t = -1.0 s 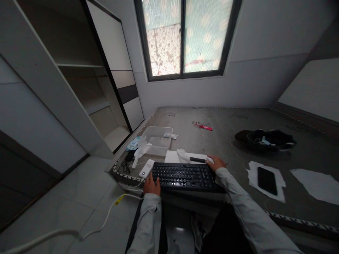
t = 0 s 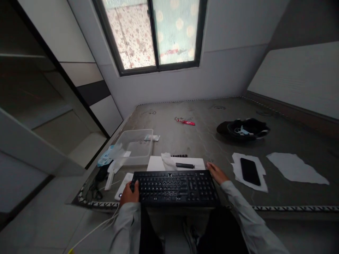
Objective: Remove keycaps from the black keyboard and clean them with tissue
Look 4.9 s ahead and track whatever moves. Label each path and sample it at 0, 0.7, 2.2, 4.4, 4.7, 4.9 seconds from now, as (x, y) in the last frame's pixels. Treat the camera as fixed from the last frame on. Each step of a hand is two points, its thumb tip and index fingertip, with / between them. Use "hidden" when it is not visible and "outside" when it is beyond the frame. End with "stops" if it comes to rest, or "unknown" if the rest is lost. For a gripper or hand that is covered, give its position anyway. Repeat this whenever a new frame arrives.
crumpled white tissue: (168, 161) (168, 161) (162, 161) (169, 208) stops
left hand: (136, 181)/(133, 182) (138, 181)/(133, 180) (158, 172)/(159, 170) (165, 215)/(164, 203) (164, 214)/(164, 209) (168, 217)/(166, 211)
right hand: (206, 163)/(204, 160) (193, 154)/(192, 155) (159, 170)/(161, 170) unknown

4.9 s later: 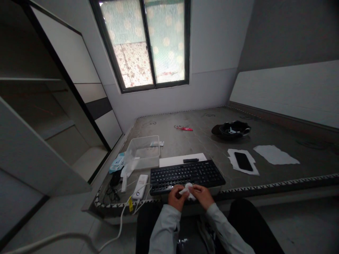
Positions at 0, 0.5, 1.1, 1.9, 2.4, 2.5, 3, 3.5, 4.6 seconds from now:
crumpled white tissue: (188, 190) (187, 191) (184, 191) (187, 187) (188, 188) (188, 187) (199, 204) (202, 195) (199, 190)
black keycap: hidden hidden hidden hidden hidden hidden (188, 187) (189, 185) (189, 179)
left hand: (188, 192)/(185, 191) (188, 192)/(186, 186) (184, 190)/(183, 189) (184, 188)/(182, 186) (188, 191)/(186, 186) (187, 190)/(185, 186) (187, 190)/(185, 185) (190, 191)/(188, 183) (184, 190)/(186, 186)
right hand: (189, 189)/(187, 189) (187, 189)/(188, 192) (188, 189)/(186, 191) (190, 187)/(187, 187) (190, 186)/(187, 188) (192, 184)/(189, 187) (193, 189)/(192, 187) (193, 185)/(193, 185) (190, 178)/(191, 178)

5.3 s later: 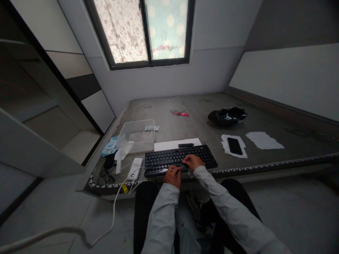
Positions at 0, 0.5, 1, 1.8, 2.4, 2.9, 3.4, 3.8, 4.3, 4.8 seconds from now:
crumpled white tissue: (191, 171) (192, 171) (189, 165) (179, 163) (183, 169) (182, 169) (176, 162) (180, 166) (184, 172) (182, 176)
black keycap: hidden hidden hidden (182, 137) (183, 140) (182, 137) (188, 137) (180, 169) hidden hidden
left hand: (179, 172)/(181, 169) (178, 172)/(181, 169) (181, 168)/(180, 163) (174, 163)/(175, 165) (172, 164)/(174, 170) (175, 167)/(175, 170) (173, 161)/(172, 161) (177, 169)/(178, 166) (180, 179)/(183, 169) (181, 174)/(180, 170)
right hand: (184, 162)/(185, 162) (185, 160)/(186, 160) (185, 160)/(184, 155) (188, 131)/(188, 133) (183, 139)/(183, 139) (183, 137)/(184, 137) (189, 137)/(189, 138) (181, 170)/(182, 170) (186, 170)/(187, 171) (183, 174)/(185, 174)

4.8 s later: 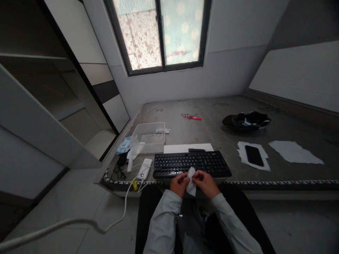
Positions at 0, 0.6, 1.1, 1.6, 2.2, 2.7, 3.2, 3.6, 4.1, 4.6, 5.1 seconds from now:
crumpled white tissue: (191, 181) (190, 179) (188, 181) (187, 179) (189, 178) (189, 177) (190, 176) (191, 177) (190, 177) (188, 176) (186, 175)
black keycap: hidden hidden hidden hidden hidden hidden hidden hidden hidden (179, 171) (172, 177)
left hand: (190, 179)/(189, 174) (188, 179)/(186, 176) (186, 175)/(186, 175) (186, 175)/(185, 174) (186, 176)/(184, 174) (186, 176)/(184, 174) (187, 176)/(186, 174) (188, 177)/(186, 175) (187, 176)/(185, 174) (182, 173)/(180, 168) (176, 171)/(174, 170)
right hand: (192, 179)/(194, 179) (194, 174)/(194, 171) (193, 173)/(190, 174) (192, 177)/(190, 177) (190, 177)/(188, 173) (188, 179)/(187, 172) (190, 177)/(188, 173) (191, 176)/(188, 174) (191, 176)/(188, 177) (189, 178)/(188, 174) (190, 175)/(187, 171)

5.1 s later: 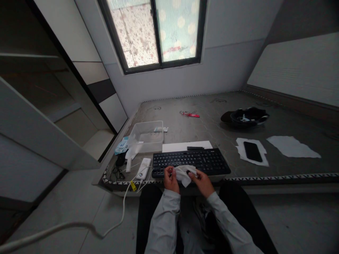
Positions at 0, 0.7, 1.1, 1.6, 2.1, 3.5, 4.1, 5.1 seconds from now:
crumpled white tissue: (184, 174) (190, 176) (191, 182) (199, 189) (201, 189) (212, 175) (212, 173) (195, 165)
black keycap: (171, 176) (184, 177) (181, 172) (188, 173) (189, 177) (203, 165) (203, 163) (188, 165)
left hand: (174, 170)/(173, 169) (188, 177)/(186, 172) (183, 173)/(180, 171) (187, 176)/(184, 173) (193, 182)/(189, 178) (190, 171)/(193, 168) (194, 169)/(194, 166) (185, 168)/(186, 165)
right hand: (189, 174)/(186, 169) (190, 174)/(187, 176) (190, 176)/(190, 176) (192, 173)/(189, 172) (191, 179)/(190, 177) (206, 164)/(204, 164) (206, 162)/(204, 164) (190, 164)/(190, 164)

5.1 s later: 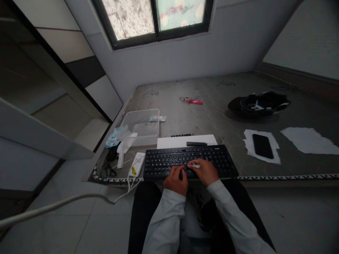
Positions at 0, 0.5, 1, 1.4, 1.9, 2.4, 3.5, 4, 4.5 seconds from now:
crumpled white tissue: (195, 167) (195, 166) (193, 165) (193, 165) (196, 179) (197, 180) (178, 157) stops
black keycap: hidden hidden hidden hidden hidden hidden (190, 133) (190, 132) (189, 140)
left hand: (182, 171)/(184, 167) (180, 172)/(182, 168) (181, 174)/(184, 169) (182, 174)/(185, 169) (197, 183)/(195, 182) (190, 179)/(190, 177) (173, 157)/(174, 160) (174, 159)/(175, 161) (175, 160)/(174, 160)
right hand: (189, 165)/(189, 165) (188, 166)/(188, 166) (187, 166)/(188, 166) (189, 165)/(189, 164) (200, 173)/(193, 167) (203, 177)/(200, 171) (191, 132)/(191, 131) (192, 130)/(192, 131) (192, 140)/(191, 142)

